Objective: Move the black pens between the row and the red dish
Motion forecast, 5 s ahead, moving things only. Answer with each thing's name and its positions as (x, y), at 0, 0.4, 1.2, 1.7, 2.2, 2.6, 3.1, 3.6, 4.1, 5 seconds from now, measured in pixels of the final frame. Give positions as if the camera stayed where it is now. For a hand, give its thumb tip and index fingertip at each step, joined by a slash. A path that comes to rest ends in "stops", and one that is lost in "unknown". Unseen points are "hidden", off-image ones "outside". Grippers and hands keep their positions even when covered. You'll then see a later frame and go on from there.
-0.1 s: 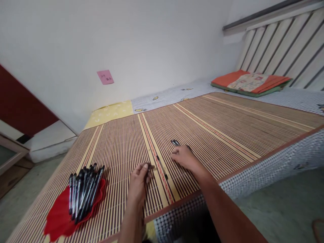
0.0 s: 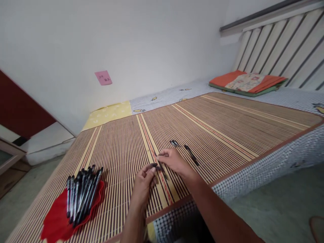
thin black pen refill: hidden hidden (157, 163) (159, 164) (163, 167) (160, 177) (160, 170) (175, 148) (181, 138) (177, 141)
left hand: (156, 168)/(155, 165) (155, 168)/(155, 167) (156, 169)/(155, 168) (158, 170)/(158, 170) (161, 172)/(162, 173) (159, 173)/(162, 178) (160, 173)/(156, 176) (163, 169)/(158, 167) (163, 174)/(164, 171) (164, 173)/(165, 168)
right hand: (159, 158)/(159, 159) (174, 146)/(171, 146) (177, 133)/(177, 131) (163, 151)/(161, 149) (165, 159)/(164, 158) (165, 165)/(163, 163) (157, 162)/(158, 161) (175, 136)/(176, 137) (187, 128)/(187, 130) (182, 129)/(181, 129)

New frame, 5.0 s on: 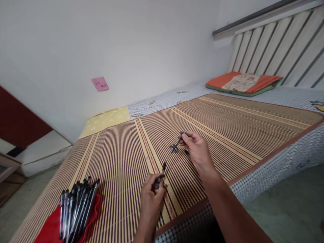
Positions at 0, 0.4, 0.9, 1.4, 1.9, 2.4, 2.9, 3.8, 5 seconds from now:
clear pen barrel with black grip: (161, 176) (163, 176) (164, 177) (162, 177) (163, 177) (157, 181) (153, 183) (156, 186) (157, 187)
thin black pen refill: (176, 146) (175, 147) (175, 150) (175, 146) (175, 145) (159, 163) hidden hidden hidden
left hand: (164, 182)/(165, 177) (166, 182)/(167, 178) (166, 184)/(168, 178) (164, 182)/(166, 178) (165, 182)/(167, 177) (158, 178)/(160, 173) (155, 179)/(156, 174) (161, 180)/(157, 175) (162, 180)/(157, 176)
right hand: (181, 135)/(180, 135) (180, 135)/(179, 134) (179, 136)/(177, 134) (181, 133)/(179, 131) (180, 135)/(178, 132) (159, 159)/(156, 158) (156, 164)/(153, 164) stops

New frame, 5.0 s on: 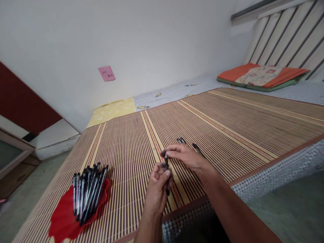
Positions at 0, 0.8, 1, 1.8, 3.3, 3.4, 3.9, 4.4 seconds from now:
clear pen barrel with black grip: (167, 175) (163, 176) (162, 176) (157, 177) (162, 173) (161, 173) (160, 171) (142, 169)
clear and black pen cap: (179, 141) (179, 141) (179, 141) hidden (161, 156) (161, 157) (159, 156) (142, 157)
left hand: (171, 170)/(165, 166) (164, 166)/(163, 167) (163, 166)/(161, 167) (158, 165)/(155, 167) (164, 167)/(159, 163) (164, 167)/(157, 164) (162, 167)/(156, 165) (143, 170)/(141, 168)
right hand: (165, 153)/(163, 154) (157, 155)/(161, 158) (157, 152)/(159, 157) (175, 145)/(172, 142) (160, 156)/(159, 151) (160, 156)/(159, 152) (157, 157)/(160, 156) (159, 151)/(161, 154)

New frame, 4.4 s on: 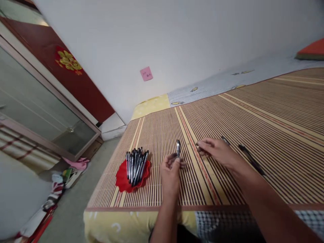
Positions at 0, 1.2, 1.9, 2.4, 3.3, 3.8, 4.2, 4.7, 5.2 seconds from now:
clear pen barrel with black grip: (178, 157) (138, 169) hidden hidden hidden hidden hidden hidden hidden
clear and black pen cap: (178, 146) (135, 171) hidden hidden hidden hidden hidden hidden hidden
clear pen barrel with black grip: (251, 159) (251, 159) (251, 159) (245, 160) (196, 165) (190, 160) stops
thin black pen refill: hidden hidden hidden hidden (231, 160) (220, 153) (212, 148) (200, 149) (203, 152)
left hand: (179, 157)/(176, 155) (142, 168)/(142, 170) (180, 149)/(176, 151) (183, 151)/(179, 153) (197, 155)/(199, 156) (194, 154)/(196, 156) (200, 157)/(199, 154) (202, 161)/(199, 161) (203, 163)/(199, 164)
right hand: (195, 143)/(197, 147) (191, 151)/(191, 152) (250, 149)/(251, 151) (242, 159)/(246, 159) (197, 164)/(197, 165) (229, 159)/(233, 160) (211, 150)/(213, 152) (200, 149)/(201, 149) (204, 141)/(203, 142)

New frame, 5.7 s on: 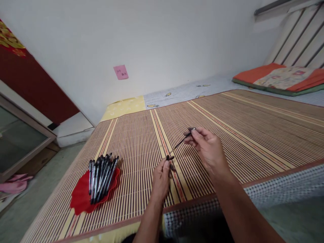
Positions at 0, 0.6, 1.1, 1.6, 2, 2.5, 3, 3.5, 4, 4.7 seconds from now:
thin black pen refill: (181, 142) (182, 143) (183, 144) (171, 156) hidden hidden hidden hidden hidden hidden
clear and black pen cap: (191, 141) (191, 141) (191, 141) (191, 141) (191, 141) (191, 141) (191, 141) (191, 141) (191, 141) (185, 145)
left hand: (169, 160)/(174, 158) (171, 161)/(175, 155) (172, 161)/(176, 156) (171, 162)/(175, 161) (172, 162)/(175, 164) (172, 161)/(174, 164) (171, 161)/(174, 164) (173, 162)/(175, 163) (170, 164)/(170, 161) (168, 160)/(170, 160)
right hand: (191, 130)/(189, 131) (190, 131)/(189, 132) (190, 131)/(189, 132) (171, 152)/(167, 153) (169, 155)/(172, 156) (170, 153)/(170, 152) (171, 152)/(168, 151) (171, 154)/(171, 152) (166, 152)/(167, 154) (185, 148)/(181, 143)

